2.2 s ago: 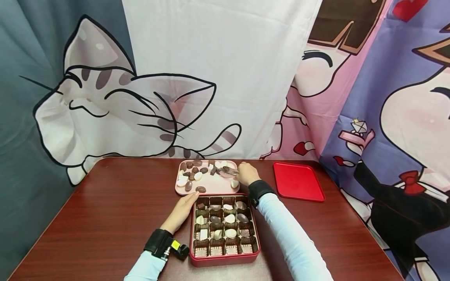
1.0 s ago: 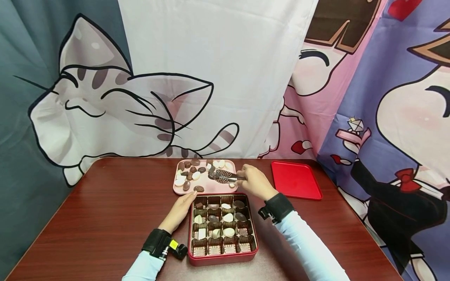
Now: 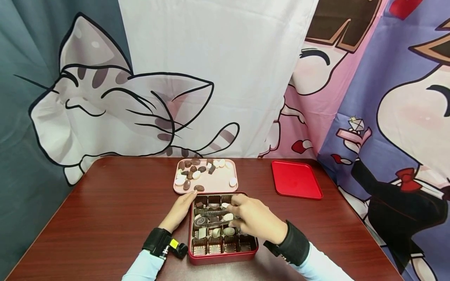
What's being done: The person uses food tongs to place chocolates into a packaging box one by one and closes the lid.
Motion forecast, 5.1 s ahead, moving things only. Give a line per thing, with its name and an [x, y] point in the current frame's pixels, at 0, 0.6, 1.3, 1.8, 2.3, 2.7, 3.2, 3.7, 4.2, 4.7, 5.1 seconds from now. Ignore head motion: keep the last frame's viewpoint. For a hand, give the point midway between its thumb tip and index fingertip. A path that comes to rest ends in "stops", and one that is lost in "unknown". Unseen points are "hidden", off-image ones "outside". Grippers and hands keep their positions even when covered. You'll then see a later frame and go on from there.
metal food tongs: [217, 219] [216, 237] [217, 232] [234, 199] [245, 177] [243, 181] [240, 181] [241, 181] [241, 179] [241, 176] [239, 181]
dark oval chocolate: [200, 221] [199, 243] [199, 249] stops
white chocolate: [233, 182] [233, 182] [233, 182] [233, 182] [233, 182] [233, 182] [233, 182] [232, 181] [231, 178] [229, 173] [226, 178]
right hand: [224, 219] [224, 238] [224, 235] [234, 201] [244, 180] [242, 185] [238, 184] [239, 184] [240, 184] [239, 180] [239, 184]

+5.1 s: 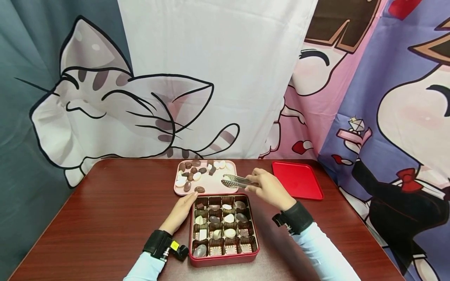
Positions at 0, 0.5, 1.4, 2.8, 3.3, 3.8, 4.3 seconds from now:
metal food tongs: [239, 182] [236, 207] [231, 241] [221, 184] [215, 181] [211, 185] [210, 186]
white chocolate: [226, 180] [220, 207] [215, 246] [216, 251] stops
right hand: [240, 185] [236, 209] [232, 242] [220, 186] [214, 186] [211, 190] [211, 190]

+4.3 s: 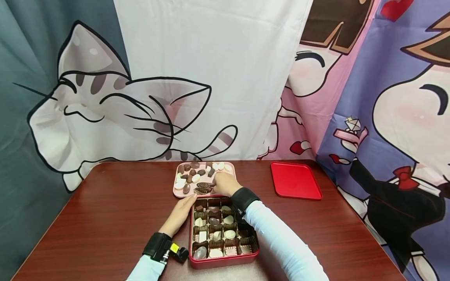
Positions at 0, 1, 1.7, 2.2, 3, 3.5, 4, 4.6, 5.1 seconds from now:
metal food tongs: [209, 187] [218, 182] [229, 188] [239, 203] [248, 232] [250, 236] [246, 225] [235, 184] [231, 174]
brown oval chocolate: [199, 190] [206, 182] [215, 188] [224, 204] [232, 237] [231, 246] [231, 251] stops
right hand: [210, 191] [217, 185] [229, 190] [242, 205] [251, 234] [252, 241] [246, 224] [235, 188] [232, 179]

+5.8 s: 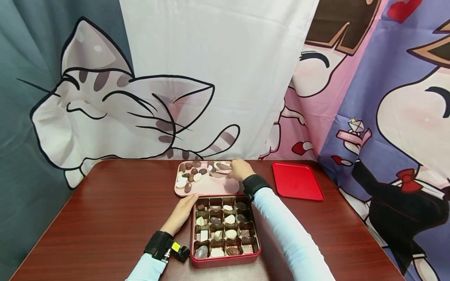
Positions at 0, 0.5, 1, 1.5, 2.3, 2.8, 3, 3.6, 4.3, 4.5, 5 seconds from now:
metal food tongs: [225, 170] [221, 171] [226, 170] [233, 170] [248, 190] [261, 212] [263, 221] [265, 235] [264, 233] [262, 226] [264, 177]
dark rectangular chocolate: [213, 171] [214, 170] [217, 168] [223, 167] [235, 188] [246, 210] [248, 220] [249, 237] [248, 249] stops
right hand: [225, 176] [221, 177] [226, 175] [232, 175] [250, 192] [266, 215] [267, 222] [267, 238] [267, 235] [266, 228] [259, 185]

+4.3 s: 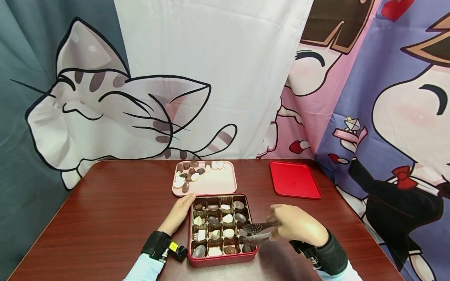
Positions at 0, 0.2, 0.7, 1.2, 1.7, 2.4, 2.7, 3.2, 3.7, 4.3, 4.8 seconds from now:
metal food tongs: [261, 232] [259, 225] [260, 176] [253, 171] [250, 173] [252, 176] [258, 180] stops
right hand: [264, 234] [263, 226] [257, 184] [251, 176] [247, 179] [249, 179] [254, 175] [256, 165] [227, 167] [222, 175] unknown

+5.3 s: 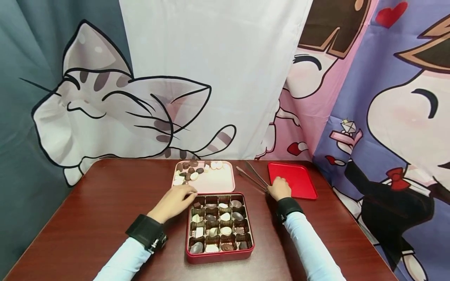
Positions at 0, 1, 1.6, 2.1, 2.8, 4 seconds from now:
red square tin lid: [292, 180] [296, 177] [253, 149] [221, 179] [217, 207] hidden
left hand: [193, 190] [194, 194] [192, 179] [182, 176] [185, 198] unknown
right hand: [265, 188] [270, 177] [262, 151] [244, 178] [236, 200] unknown

